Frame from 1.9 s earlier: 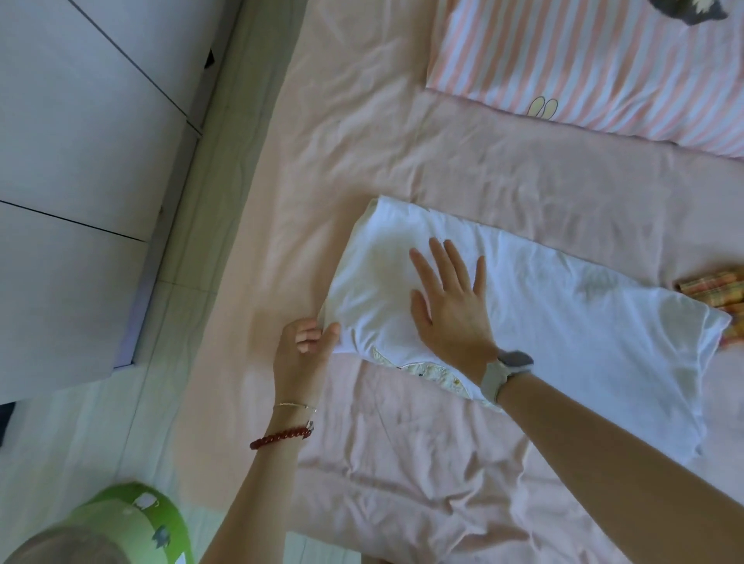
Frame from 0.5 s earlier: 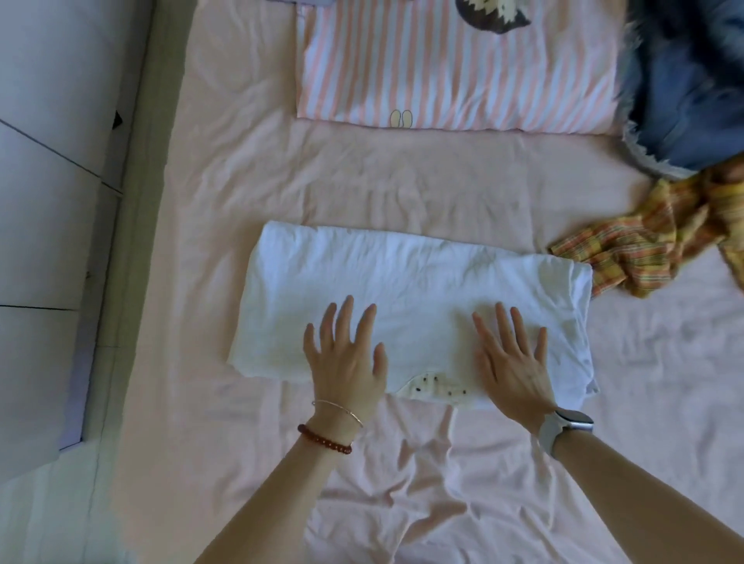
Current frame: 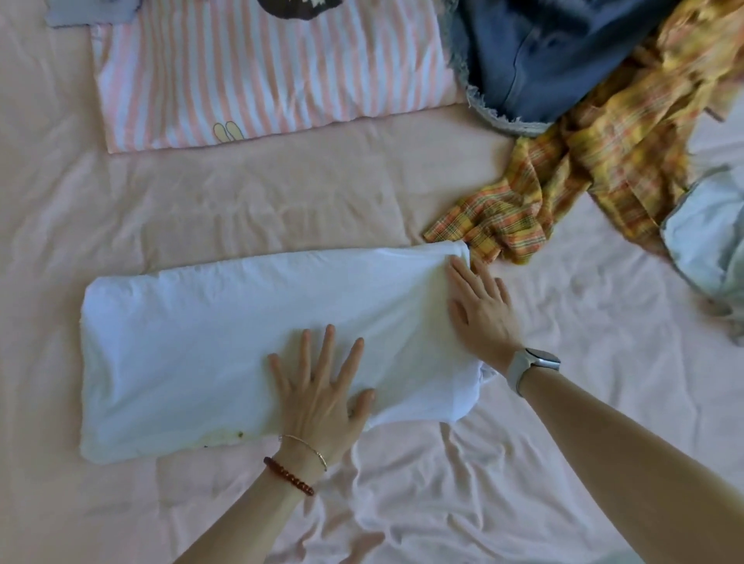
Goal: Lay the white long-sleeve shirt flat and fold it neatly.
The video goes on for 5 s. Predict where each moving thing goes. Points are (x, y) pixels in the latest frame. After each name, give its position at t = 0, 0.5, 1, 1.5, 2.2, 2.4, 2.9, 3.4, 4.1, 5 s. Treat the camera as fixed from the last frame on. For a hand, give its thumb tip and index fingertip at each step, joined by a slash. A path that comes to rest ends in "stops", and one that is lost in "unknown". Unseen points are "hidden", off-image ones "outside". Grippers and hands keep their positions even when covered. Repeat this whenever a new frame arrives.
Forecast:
white long-sleeve shirt: (279, 349) (283, 343) (202, 354) (199, 357) (183, 364) (184, 366) (190, 362) (213, 358) (257, 273) (291, 268)
left hand: (367, 390)/(353, 348) (409, 400)/(400, 365) (116, 393)/(163, 382) (106, 395)/(104, 402) (114, 464)/(124, 446) (70, 483)/(91, 457) (19, 477)/(5, 471) (96, 380)/(100, 381) (137, 279)/(98, 255) (243, 375)/(228, 328)
right hand: (450, 296)/(448, 259) (442, 343)/(456, 337) (197, 378)/(206, 316) (220, 418)/(215, 371) (242, 445)/(212, 444) (245, 451)/(223, 435) (275, 448)/(260, 426) (262, 372)/(280, 362) (283, 255)/(304, 212) (345, 382)/(350, 335)

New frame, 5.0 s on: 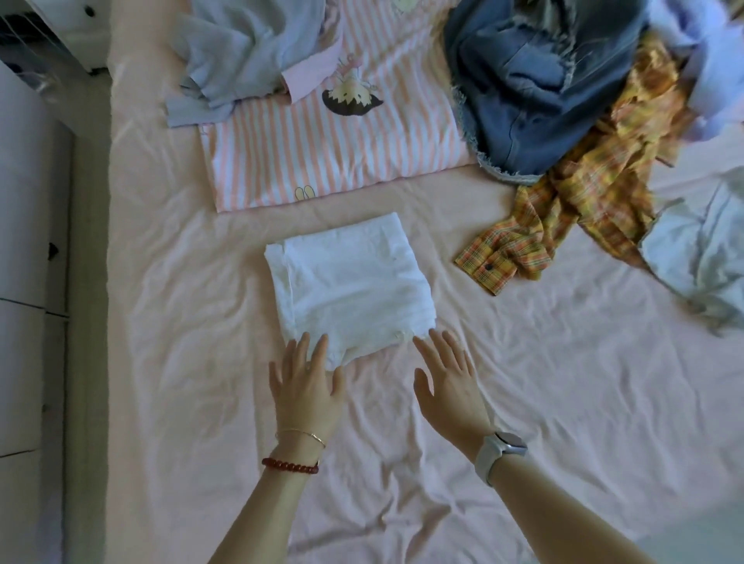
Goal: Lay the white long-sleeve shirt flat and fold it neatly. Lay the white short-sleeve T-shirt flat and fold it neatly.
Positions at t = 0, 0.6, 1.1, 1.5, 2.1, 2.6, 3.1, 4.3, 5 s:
white T-shirt with pink paw prints: (700, 254) (700, 254) (700, 254) (700, 254) (741, 314) (720, 342) outside hidden hidden
left hand: (336, 365)/(321, 331) (603, 436)/(588, 395) outside outside outside outside outside unknown
right hand: (416, 364)/(415, 331) outside outside outside outside outside outside unknown

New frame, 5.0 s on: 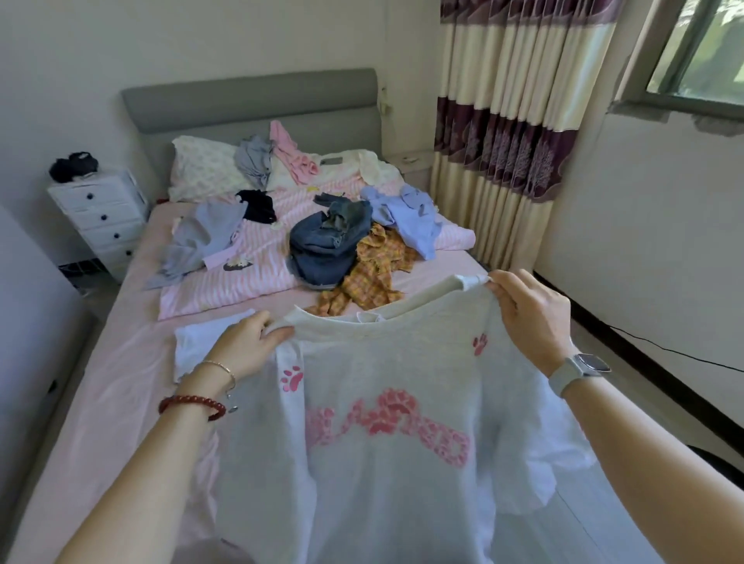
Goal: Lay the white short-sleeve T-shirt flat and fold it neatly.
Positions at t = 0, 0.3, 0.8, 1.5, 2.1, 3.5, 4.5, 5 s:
white T-shirt with pink paw prints: (395, 436) (365, 395) (347, 339) (347, 339) (366, 323) (392, 316) (371, 365) (373, 369)
left hand: (293, 327)/(272, 340) (282, 328)/(262, 331) (302, 319)/(290, 306) (346, 394)/(335, 383) (399, 328)/(393, 315) (422, 307)/(419, 295) (422, 419)/(416, 397) (429, 444)/(420, 418)
right hand: (498, 275)/(493, 279) (439, 270)/(439, 273) (375, 292)/(370, 276) (431, 354)/(440, 356) (428, 312)/(428, 319) (466, 328)/(470, 323) (458, 404)/(459, 403) (497, 435)/(494, 428)

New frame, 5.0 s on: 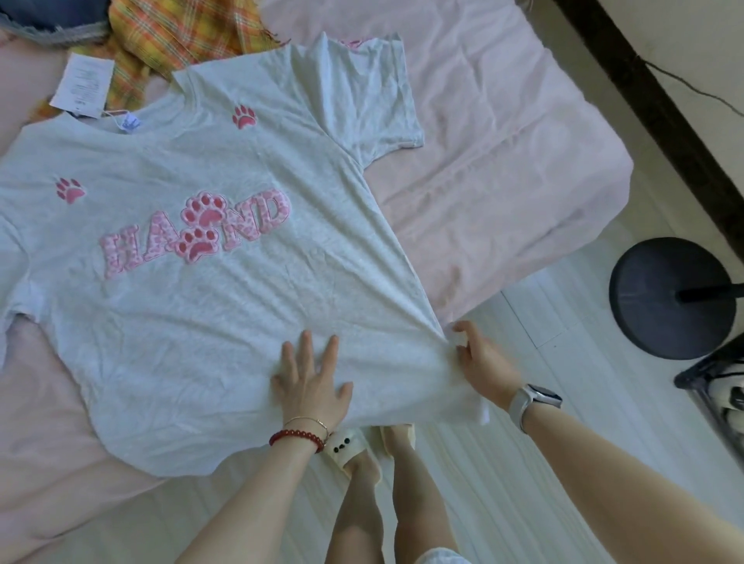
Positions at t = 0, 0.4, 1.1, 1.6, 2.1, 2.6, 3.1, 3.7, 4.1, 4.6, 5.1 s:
white T-shirt with pink paw prints: (221, 267) (220, 259) (191, 276) (163, 282) (145, 272) (194, 250) (209, 235) (215, 230) (215, 230) (215, 230) (246, 199)
left hand: (347, 377)/(332, 331) (293, 391)/(282, 365) (168, 447)/(163, 454) (97, 506)/(97, 495) outside (44, 291)/(53, 271) (55, 186)/(10, 159) (33, 204)/outside (129, 291)/(121, 258) (303, 179)/(292, 132) (350, 122)/(346, 86)
right hand: (461, 347)/(456, 329) (385, 361)/(352, 325) (234, 414)/(201, 388) (162, 421)/(144, 392) (87, 456)/(75, 441) (106, 195)/(86, 217) (132, 190)/(123, 198) (170, 247)/(170, 213) (167, 240)/(153, 218) (410, 113)/(426, 112) (426, 127)/(432, 129)

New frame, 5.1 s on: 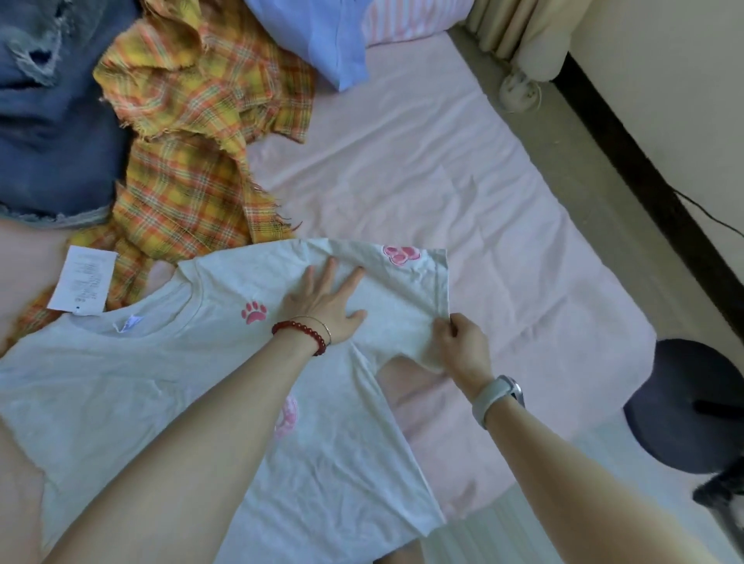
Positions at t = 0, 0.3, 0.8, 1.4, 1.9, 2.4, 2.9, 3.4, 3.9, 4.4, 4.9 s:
white T-shirt with pink paw prints: (250, 407) (245, 411) (235, 440) (209, 455) (204, 439) (206, 437) (179, 481) (220, 548) (245, 538) (240, 543) (124, 409)
left hand: (362, 309)/(358, 266) (342, 263)/(341, 256) (249, 364)/(240, 362) (135, 433)/(115, 410) (50, 351)/(24, 329) (10, 366)/(11, 375) outside outside (111, 523)/(95, 482) (79, 535)/(83, 513) outside
right hand: (442, 323)/(450, 338) (424, 282)/(415, 275) (342, 446)/(316, 407) (264, 457)/(248, 425) (229, 272)/(211, 228) (223, 276)/(226, 255) (229, 298)/(227, 283) (375, 505)/(332, 500) (306, 424)/(296, 391) (299, 405)/(305, 394) (185, 211)/(190, 189)

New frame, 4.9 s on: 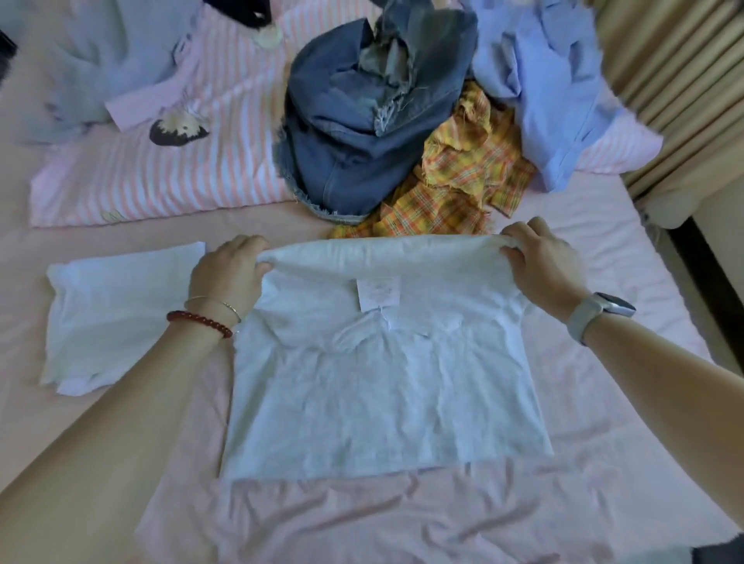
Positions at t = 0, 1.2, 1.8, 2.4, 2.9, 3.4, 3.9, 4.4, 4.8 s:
white T-shirt with pink paw prints: (389, 355) (377, 354) (370, 359) (366, 351) (306, 355) stops
left hand: (263, 257)/(258, 245) (296, 335)/(282, 308) (386, 386)/(373, 357) (347, 366)/(350, 354) (250, 376)/(250, 372) (246, 384)/(228, 360) (312, 387)/(304, 362) (283, 337)/(268, 306) (248, 349)/(246, 356)
right hand: (507, 243)/(507, 230) (408, 322)/(403, 297) (503, 346)/(510, 357) (442, 334)/(434, 317) (305, 378)/(300, 355) (316, 395)/(314, 379) (335, 345)/(335, 315) (332, 332)/(326, 304) (354, 365)/(368, 354)

